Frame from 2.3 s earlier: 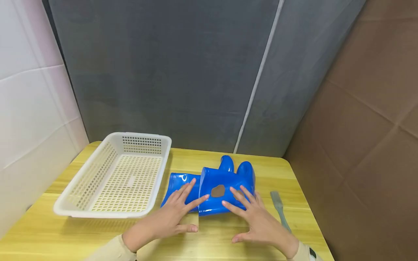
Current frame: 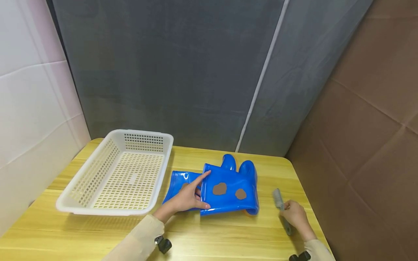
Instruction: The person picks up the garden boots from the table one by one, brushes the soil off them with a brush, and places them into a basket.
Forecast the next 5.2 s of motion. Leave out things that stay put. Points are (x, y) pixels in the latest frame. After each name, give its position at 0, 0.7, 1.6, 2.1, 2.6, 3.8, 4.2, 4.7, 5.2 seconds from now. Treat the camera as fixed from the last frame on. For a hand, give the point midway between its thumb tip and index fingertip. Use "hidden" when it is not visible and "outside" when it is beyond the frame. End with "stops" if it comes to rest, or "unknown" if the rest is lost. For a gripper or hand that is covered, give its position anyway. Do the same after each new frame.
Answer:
blue rubber boot: (231, 188) (233, 188) (236, 188) (236, 188) (236, 189) (241, 189) (240, 193) stops
grey scrubbing brush: (282, 209) (284, 200) (270, 183) (256, 183) (252, 181) (252, 181) (251, 183) stops
larger brown soil patch: (220, 188) (222, 188) (227, 186) (228, 185) (226, 187) (233, 187) (231, 193) (232, 195) (234, 191)
smaller brown soil patch: (241, 194) (243, 194) (246, 193) (246, 192) (246, 194) (251, 195) stops
left hand: (202, 187) (205, 186) (211, 184) (211, 182) (212, 184) (217, 187) (217, 192) stops
right hand: (272, 209) (275, 196) (259, 180) (246, 179) (242, 178) (242, 179) stops

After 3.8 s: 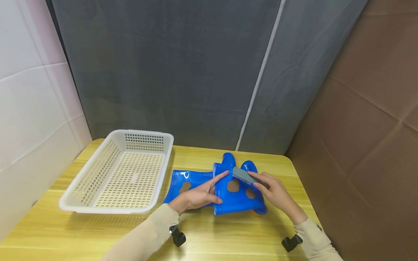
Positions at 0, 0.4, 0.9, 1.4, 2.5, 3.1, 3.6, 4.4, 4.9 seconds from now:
grey scrubbing brush: (251, 180) (250, 182) (249, 184) (249, 182) (244, 193) (243, 203) (247, 185) (244, 187) (243, 193)
larger brown soil patch: (233, 186) (231, 192) (232, 194) (234, 190) (230, 196) (231, 193) (230, 194) stops
left hand: (217, 186) (217, 190) (218, 194) stops
right hand: (241, 178) (239, 180) (239, 181) (239, 179) (235, 193) (234, 201) (238, 184) (234, 187) (233, 193)

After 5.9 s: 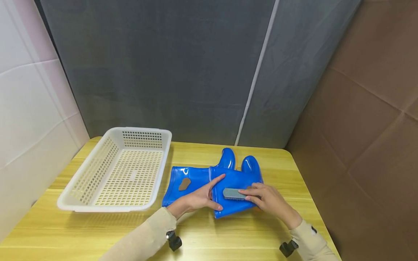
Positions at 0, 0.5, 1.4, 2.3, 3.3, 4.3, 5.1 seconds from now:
grey scrubbing brush: (242, 194) (242, 198) (246, 188) (242, 194) (244, 204) (244, 211) (245, 220)
right hand: (232, 195) (232, 197) (235, 187) (232, 193) (232, 201) (234, 209) (235, 218)

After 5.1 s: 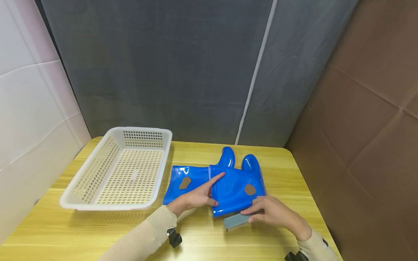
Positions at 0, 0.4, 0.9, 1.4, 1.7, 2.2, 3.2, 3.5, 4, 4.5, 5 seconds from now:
grey scrubbing brush: (245, 218) (246, 217) (249, 204) (253, 185) (255, 179) (257, 176) (259, 185) (259, 186) (259, 189) (258, 191) (257, 193)
right hand: (235, 216) (236, 214) (239, 203) (244, 184) (246, 179) (248, 175) (251, 184) (251, 185) (250, 188) stops

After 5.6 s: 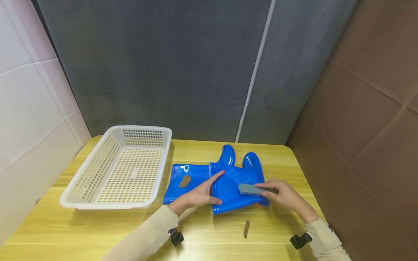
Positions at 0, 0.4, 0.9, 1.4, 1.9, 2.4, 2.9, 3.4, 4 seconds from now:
grey scrubbing brush: (257, 190) (260, 179) (260, 182) (259, 187) (256, 191) (254, 194) (251, 197) (251, 192) (257, 183)
right hand: (249, 188) (252, 179) (253, 181) (252, 187) (250, 190) (247, 192) (244, 195) (244, 190) (249, 182)

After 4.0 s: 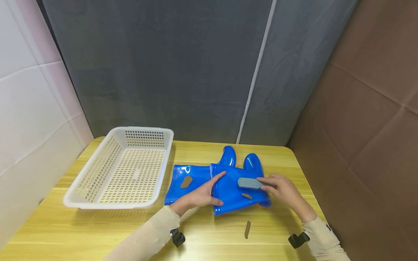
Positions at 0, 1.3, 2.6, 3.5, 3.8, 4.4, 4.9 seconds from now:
grey scrubbing brush: (257, 184) (253, 196) (255, 199) (260, 205) (262, 209) (262, 211) (262, 213)
smaller brown soil patch: (247, 196) (246, 202) (248, 207) hidden hidden (236, 225) (236, 225)
right hand: (249, 183) (244, 195) (246, 198) (251, 202) (253, 205) (254, 209) (253, 210)

